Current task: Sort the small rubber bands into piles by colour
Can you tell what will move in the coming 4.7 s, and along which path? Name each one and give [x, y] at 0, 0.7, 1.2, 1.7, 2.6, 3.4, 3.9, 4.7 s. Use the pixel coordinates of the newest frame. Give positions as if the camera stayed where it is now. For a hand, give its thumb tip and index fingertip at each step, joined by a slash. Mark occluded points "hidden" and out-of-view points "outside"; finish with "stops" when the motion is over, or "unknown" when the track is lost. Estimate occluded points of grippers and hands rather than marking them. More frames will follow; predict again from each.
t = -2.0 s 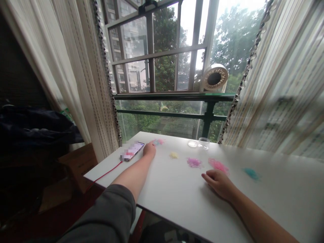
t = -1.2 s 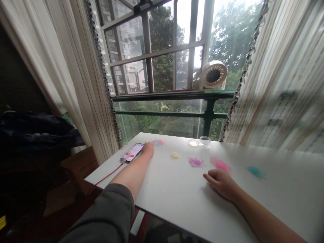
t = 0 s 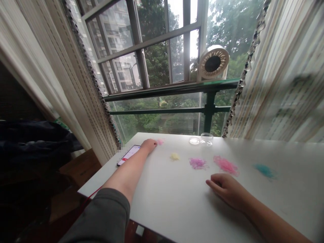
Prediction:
small bunch of light blue rubber bands: hidden [159, 143] [196, 164] [212, 177] [210, 190] stops
left hand: [156, 146]/[158, 146] [160, 140]/[160, 143] [197, 161]/[194, 162] [212, 175]/[209, 178] [207, 180]/[206, 180] [206, 176]/[206, 172] [207, 175]/[209, 174] [206, 172]/[206, 171]
right hand: [207, 182]/[220, 190] [206, 182]/[218, 189] [207, 180]/[212, 183] [212, 178]/[214, 178] [218, 178]/[218, 180] [214, 178]/[214, 180] [213, 177]/[212, 179] [212, 174]/[211, 175]

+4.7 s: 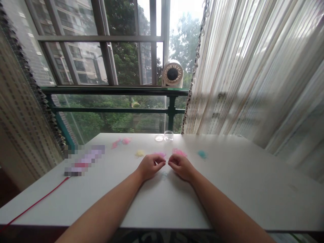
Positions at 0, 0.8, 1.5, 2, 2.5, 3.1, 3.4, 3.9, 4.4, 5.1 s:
blue rubber band: [167, 163] [166, 163] [165, 164] [165, 164] [165, 164] [168, 163] [192, 147] [206, 153] [205, 152] hidden
left hand: [165, 163]/[165, 163] [164, 163]/[164, 164] [163, 164]/[162, 166] [163, 165]/[163, 163] [162, 164]/[163, 165] [163, 164]/[162, 165] [164, 168]/[164, 166] [164, 167]/[163, 166] [164, 167]/[163, 168] [164, 174]/[164, 171]
right hand: [169, 164]/[169, 165] [169, 165]/[170, 166] [168, 165]/[169, 166] [168, 165]/[169, 166] [168, 165]/[168, 167] [170, 163]/[170, 164] [193, 148]/[193, 150] [207, 151]/[206, 153] [206, 150]/[207, 148] [168, 178]/[165, 169]

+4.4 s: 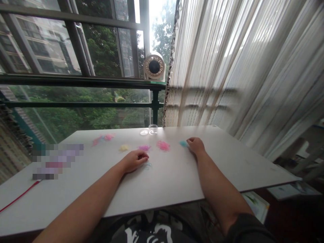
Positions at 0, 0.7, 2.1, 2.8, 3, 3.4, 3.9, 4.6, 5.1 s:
right hand: [187, 140]/[188, 139] [152, 169]/[150, 161] [154, 158]/[154, 158] [150, 158]/[149, 161] [151, 159]/[149, 160] [152, 157]/[150, 159] stops

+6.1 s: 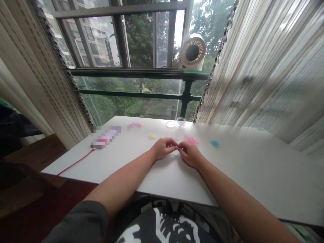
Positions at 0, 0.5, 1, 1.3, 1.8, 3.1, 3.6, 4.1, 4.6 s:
blue rubber band: [178, 147] [178, 147] [177, 147] [177, 147] [178, 147] [209, 137] [219, 144] [218, 143] hidden
left hand: [177, 148]/[177, 147] [177, 148]/[176, 147] [177, 148]/[176, 147] [176, 148]/[176, 147] [175, 147]/[175, 147] [175, 151]/[175, 151] [175, 151]/[174, 151] [175, 151]/[174, 151] [174, 154]/[174, 153]
right hand: [179, 150]/[178, 151] [180, 149]/[178, 149] [180, 149]/[179, 150] [180, 149]/[179, 149] [181, 148]/[180, 149] [210, 139]/[209, 140] [220, 141]/[222, 144] [219, 141]/[220, 143] [203, 143]/[201, 143]

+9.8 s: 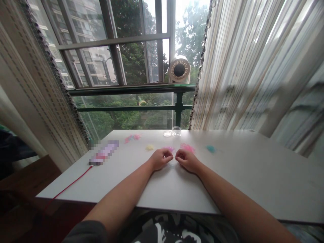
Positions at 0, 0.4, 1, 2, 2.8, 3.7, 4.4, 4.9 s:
left hand: [173, 158]/[172, 158] [173, 157]/[172, 159] [172, 157]/[172, 158] [173, 157]/[172, 157] [168, 153]/[167, 155] [168, 154]/[167, 155] [171, 164]/[172, 165] [172, 160]/[172, 162]
right hand: [176, 159]/[177, 159] [177, 159]/[177, 160] [177, 159]/[178, 160] [176, 160]/[177, 161] [218, 148]/[217, 149] [228, 140]/[224, 139] [195, 158]/[199, 162] [184, 164]/[184, 164]

